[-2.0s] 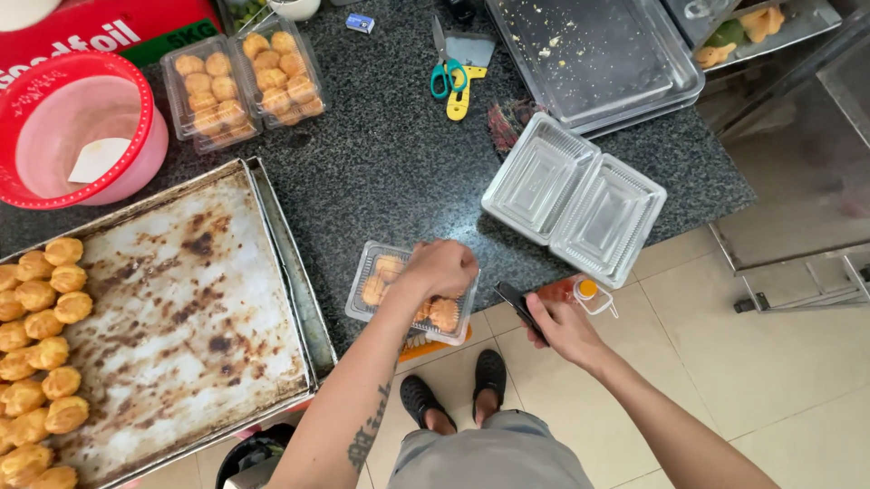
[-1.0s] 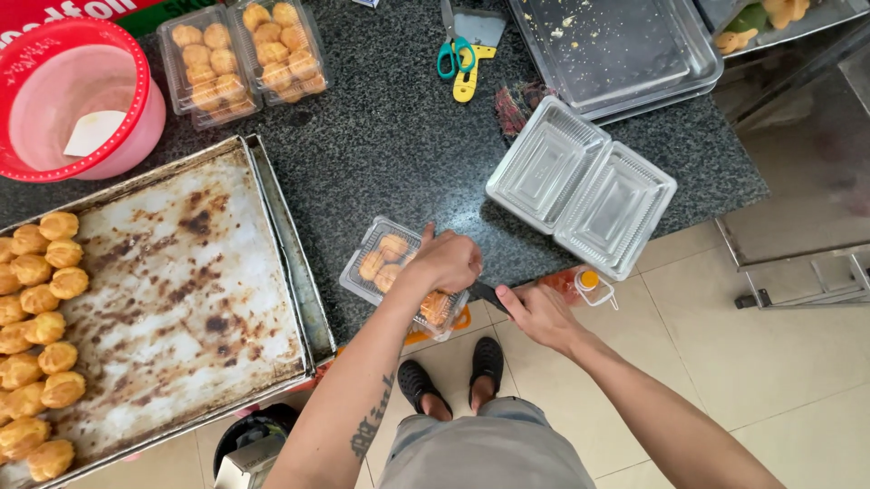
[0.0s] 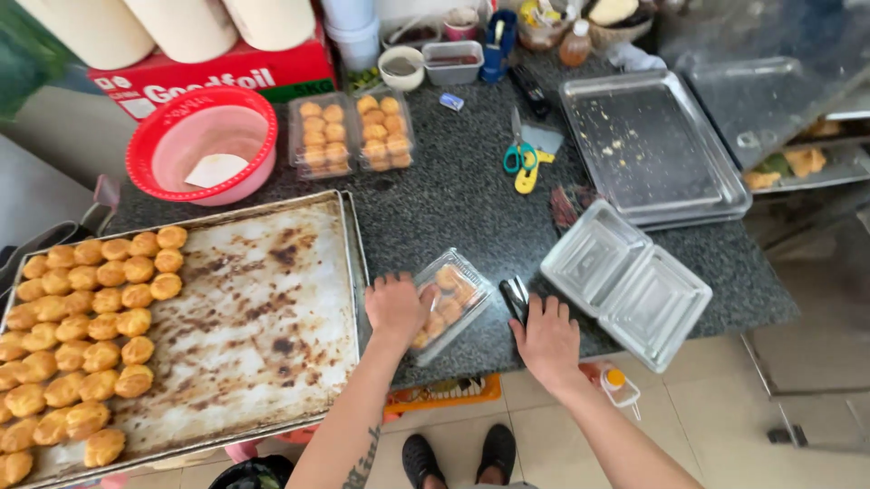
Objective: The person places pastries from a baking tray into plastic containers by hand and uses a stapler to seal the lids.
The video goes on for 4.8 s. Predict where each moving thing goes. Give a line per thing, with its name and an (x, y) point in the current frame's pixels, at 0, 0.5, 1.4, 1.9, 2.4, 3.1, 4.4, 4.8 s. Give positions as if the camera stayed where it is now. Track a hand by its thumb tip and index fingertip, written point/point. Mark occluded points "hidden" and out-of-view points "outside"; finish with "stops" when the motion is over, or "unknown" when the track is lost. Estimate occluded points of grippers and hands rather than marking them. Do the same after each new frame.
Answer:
clear plastic pastry container: (443, 304) (433, 272) (443, 150) (438, 127) stops
stack of empty clamshell containers: (625, 284) (625, 284) (625, 284) (625, 284) (625, 284) (625, 284) (580, 254) (565, 248)
left hand: (431, 288)/(405, 282) (416, 260)/(401, 268) (362, 219)/(353, 208) (350, 226)/(340, 216) (202, 276)/(198, 270) (273, 221)/(278, 214) (663, 269)/(648, 261) (628, 257)/(624, 259)
right hand: (513, 322)/(533, 297) (474, 288)/(483, 272) (457, 145)/(474, 151) (451, 116)/(473, 120) (347, 134)/(353, 133) (439, 215)/(446, 207) (666, 243)/(656, 229) (646, 238)/(644, 212)

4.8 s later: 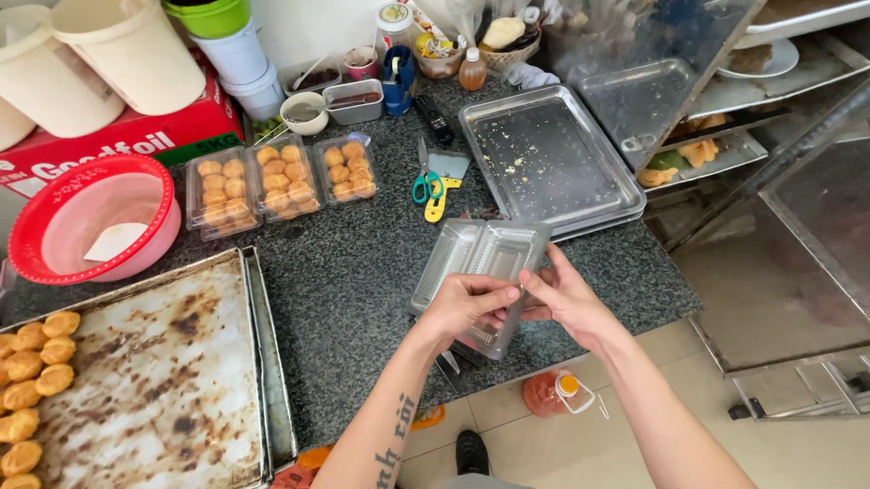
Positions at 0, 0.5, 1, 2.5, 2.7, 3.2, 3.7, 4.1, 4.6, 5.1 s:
stack of empty clamshell containers: (480, 278) (509, 287) (558, 306) hidden hidden hidden (440, 303) stops
clear plastic pastry container: hidden (468, 276) (363, 204) (342, 304) stops
round golden pastry: outside outside outside outside outside outside (320, 266) (326, 294) (317, 292) (317, 292)
left hand: (512, 293)/(514, 293) (429, 256)/(433, 258) (338, 270)/(336, 263) outside outside outside (179, 360)/(181, 346) (187, 361)/(184, 346) outside outside
right hand: (523, 272)/(528, 241) (576, 273)/(571, 267) (621, 307)/(651, 300) outside outside outside (311, 274)/(326, 253) (324, 290)/(334, 279) (89, 359)/(98, 347) outside

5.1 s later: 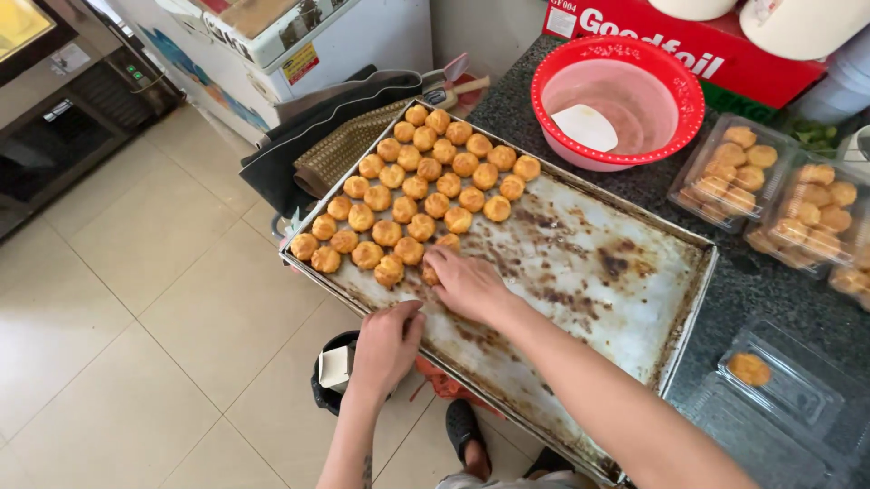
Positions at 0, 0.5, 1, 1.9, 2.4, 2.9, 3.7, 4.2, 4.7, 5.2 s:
round golden pastry: (431, 272) (582, 261) (800, 394) (778, 390) (778, 390) (778, 390) (778, 390) (792, 410) (786, 400) (781, 390)
round golden pastry: (447, 243) (447, 243) (447, 243) (447, 243) (445, 244) (533, 257) (815, 423) (821, 428) (816, 420) (816, 420)
left hand: (420, 317)/(418, 308) (518, 303)/(518, 290) (648, 343)/(649, 330) (516, 297)/(513, 291) (441, 312)/(439, 296) (500, 299)/(499, 284) (784, 377)/(785, 364) (798, 408)/(796, 402) (671, 308)/(673, 287) (488, 268)/(483, 247)
right hand: (435, 286)/(429, 256) (571, 277)/(584, 244) (793, 397)/(812, 381) (635, 278)/(639, 258) (446, 255)/(453, 227) (530, 265)/(537, 241) (829, 431)/(835, 411) (832, 442)/(838, 416) (724, 303)/(729, 283) (495, 218)/(498, 181)

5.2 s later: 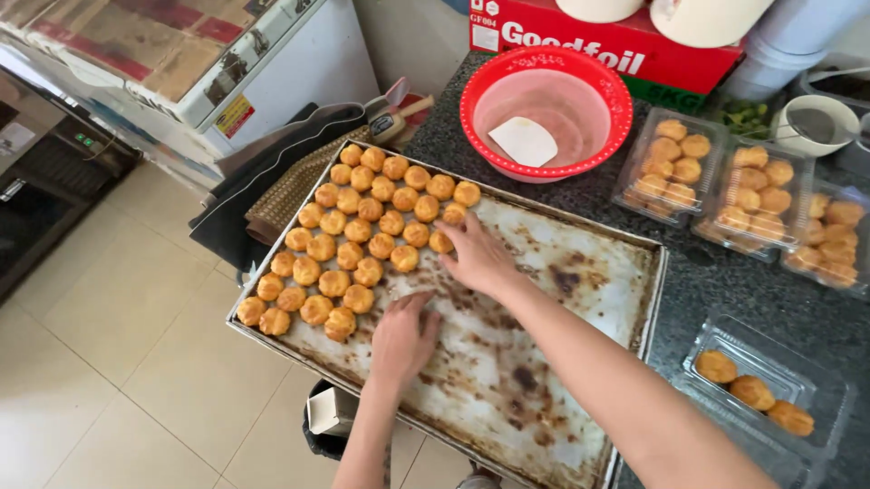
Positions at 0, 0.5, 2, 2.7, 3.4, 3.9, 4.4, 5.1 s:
round golden pastry: (442, 240) (489, 248) (725, 345) stops
round golden pastry: (454, 215) (454, 215) (454, 215) (482, 227) (765, 366) stops
round golden pastry: (466, 194) (466, 194) (466, 194) (466, 194) (466, 194) (466, 194) (462, 191) (590, 233)
left hand: (436, 315)/(430, 293) (464, 304)/(459, 289) (455, 293)/(450, 275) (461, 292)/(459, 275) (626, 333)/(625, 316) (553, 306)/(552, 288) (450, 285)/(448, 268) (502, 293)/(500, 277)
right hand: (441, 259)/(439, 221) (479, 257)/(501, 232) (476, 224)/(480, 198) (474, 233)/(493, 216) (765, 369)/(791, 365) (749, 303)/(759, 306) (461, 201)/(469, 171) (583, 239)/(597, 216)

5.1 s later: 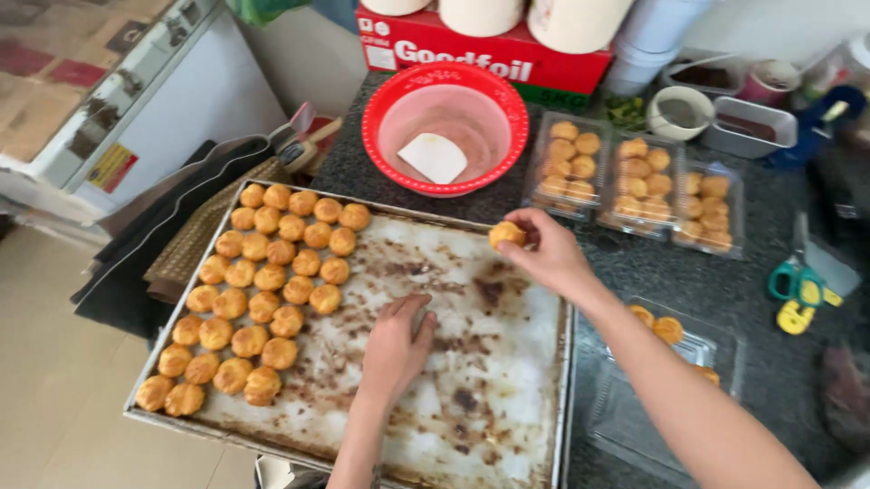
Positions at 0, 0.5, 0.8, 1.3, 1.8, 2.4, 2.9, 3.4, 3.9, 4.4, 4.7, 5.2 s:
round golden pastry: (639, 316) (639, 316) (639, 316) (639, 316) (639, 316) (639, 316) (639, 316) (639, 316) (637, 319) (645, 322) (650, 325) (659, 329)
round golden pastry: (507, 236) (710, 344) (700, 350) (704, 350) (704, 350) (704, 350) (704, 350) (704, 350) (701, 350) (696, 346) (705, 349) (692, 348)
round golden pastry: (334, 270) (334, 270) (334, 270) (334, 270) (334, 270) (352, 266) (512, 275) (773, 349) (723, 354) stops
left hand: (430, 316)/(426, 298) (556, 345)/(551, 325) (556, 355)/(549, 335) (443, 383)/(434, 364) (246, 411)/(246, 395) (202, 377)/(205, 367) (408, 323)/(411, 309) (726, 366)/(725, 348) (705, 357)/(707, 346) (706, 355)/(708, 340) (713, 359)/(719, 342) (670, 476)/(674, 465)
right hand: (499, 246)/(509, 220) (715, 354)/(727, 332) (709, 355)/(716, 329) (561, 299)/(564, 277) (332, 297)/(310, 272) (344, 287)/(320, 262) (520, 280)/(504, 256) (776, 369)/(790, 334) (741, 376)/(750, 343) (736, 370)/(750, 340) (751, 368)/(757, 344) (791, 423)/(795, 433)

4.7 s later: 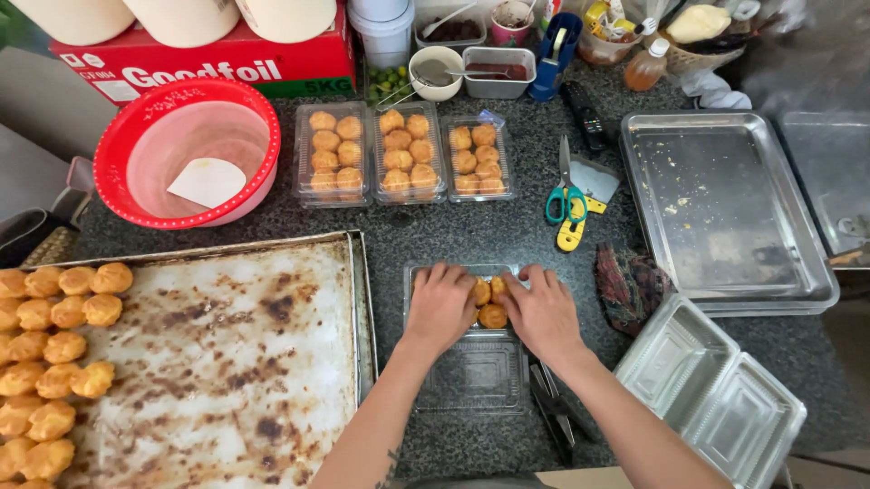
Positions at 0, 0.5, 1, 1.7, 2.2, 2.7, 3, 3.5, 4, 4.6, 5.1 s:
black stapler: (553, 412) (553, 412) (574, 412) (605, 447) outside outside (557, 488) (549, 480) outside outside (555, 480)
clear plastic pastry container: (465, 338) (453, 335) (456, 343) (461, 428) (505, 422) (524, 438) (522, 436) (520, 433) (504, 386) stops
left hand: (470, 302)/(472, 284) (467, 424)/(470, 412) (470, 435)/(479, 422) (456, 422)/(441, 368) (522, 440)/(517, 388) (541, 460)/(547, 408) (541, 457)/(547, 407) (540, 456)/(544, 406) (481, 432)/(462, 405) (536, 467)/(536, 482) (531, 463)/(531, 480)
right hand: (503, 299)/(504, 275) (545, 337)/(557, 343) (568, 430)/(586, 423) (638, 426)/(580, 437) (626, 469)/outside outside (573, 484)/outside (565, 481)/outside (623, 487)/outside outside (576, 484)/outside

